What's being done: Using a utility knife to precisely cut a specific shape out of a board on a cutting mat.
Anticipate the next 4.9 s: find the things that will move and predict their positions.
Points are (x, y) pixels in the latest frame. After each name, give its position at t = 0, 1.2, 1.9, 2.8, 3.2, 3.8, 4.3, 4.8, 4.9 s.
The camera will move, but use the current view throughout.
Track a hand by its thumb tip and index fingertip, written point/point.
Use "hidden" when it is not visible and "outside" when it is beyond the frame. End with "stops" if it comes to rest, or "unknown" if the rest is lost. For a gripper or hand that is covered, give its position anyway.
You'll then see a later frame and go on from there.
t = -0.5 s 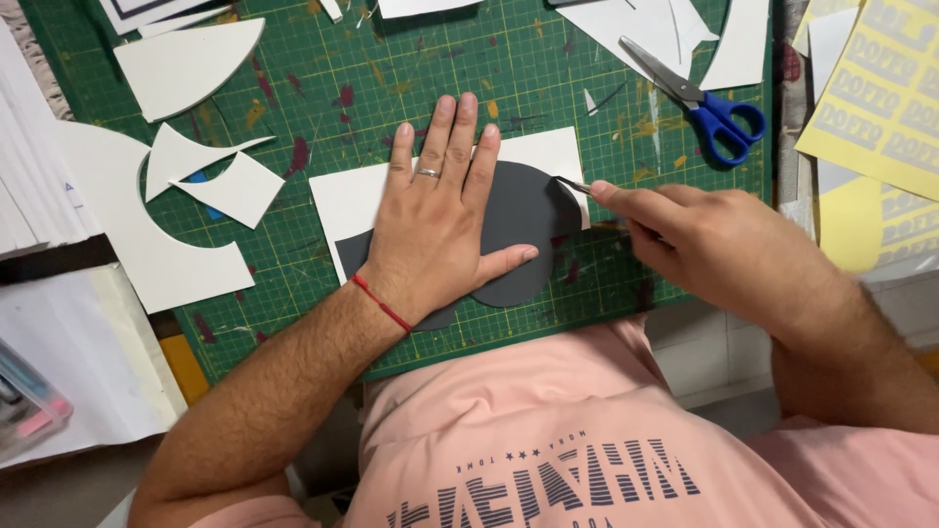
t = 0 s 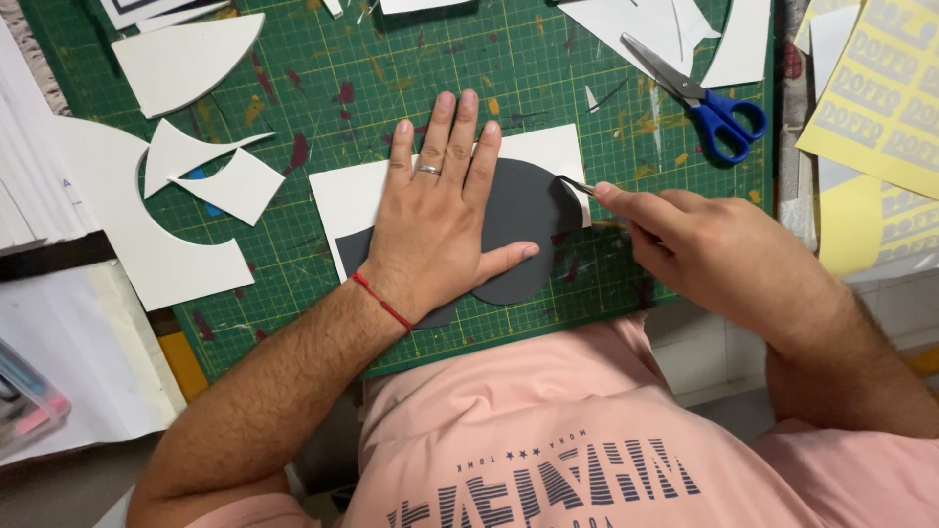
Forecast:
white board with dark grey shape: (467, 224) (467, 224) (466, 223) (461, 243) stops
left hand: (539, 249)/(495, 122) (538, 248)/(495, 121) (539, 247)/(495, 120) (536, 237)/(521, 136) stops
right hand: (640, 232)/(601, 195) (641, 245)/(605, 204) (642, 251)/(609, 204) (635, 214)/(585, 178) (636, 216)/(589, 180) (637, 217)/(592, 183) (639, 219)/(597, 187) stops

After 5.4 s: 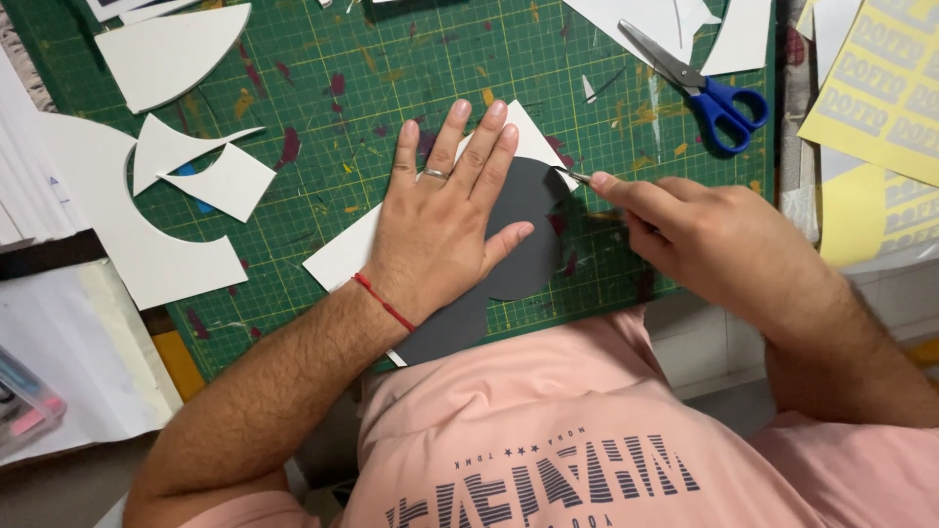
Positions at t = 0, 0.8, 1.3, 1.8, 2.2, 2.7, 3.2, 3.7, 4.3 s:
slim utility knife: (587, 179) (589, 185) (590, 190) (591, 194) (592, 198) (590, 201) (591, 205) (593, 210) (592, 218)
right hand: (637, 219)/(601, 187) (632, 233)/(599, 193) (630, 244)/(603, 192) (628, 249)/(602, 198) (623, 255)/(601, 203) (622, 260)/(600, 206) (623, 265)/(600, 211) (615, 271)/(600, 216) (607, 278)/(599, 223)

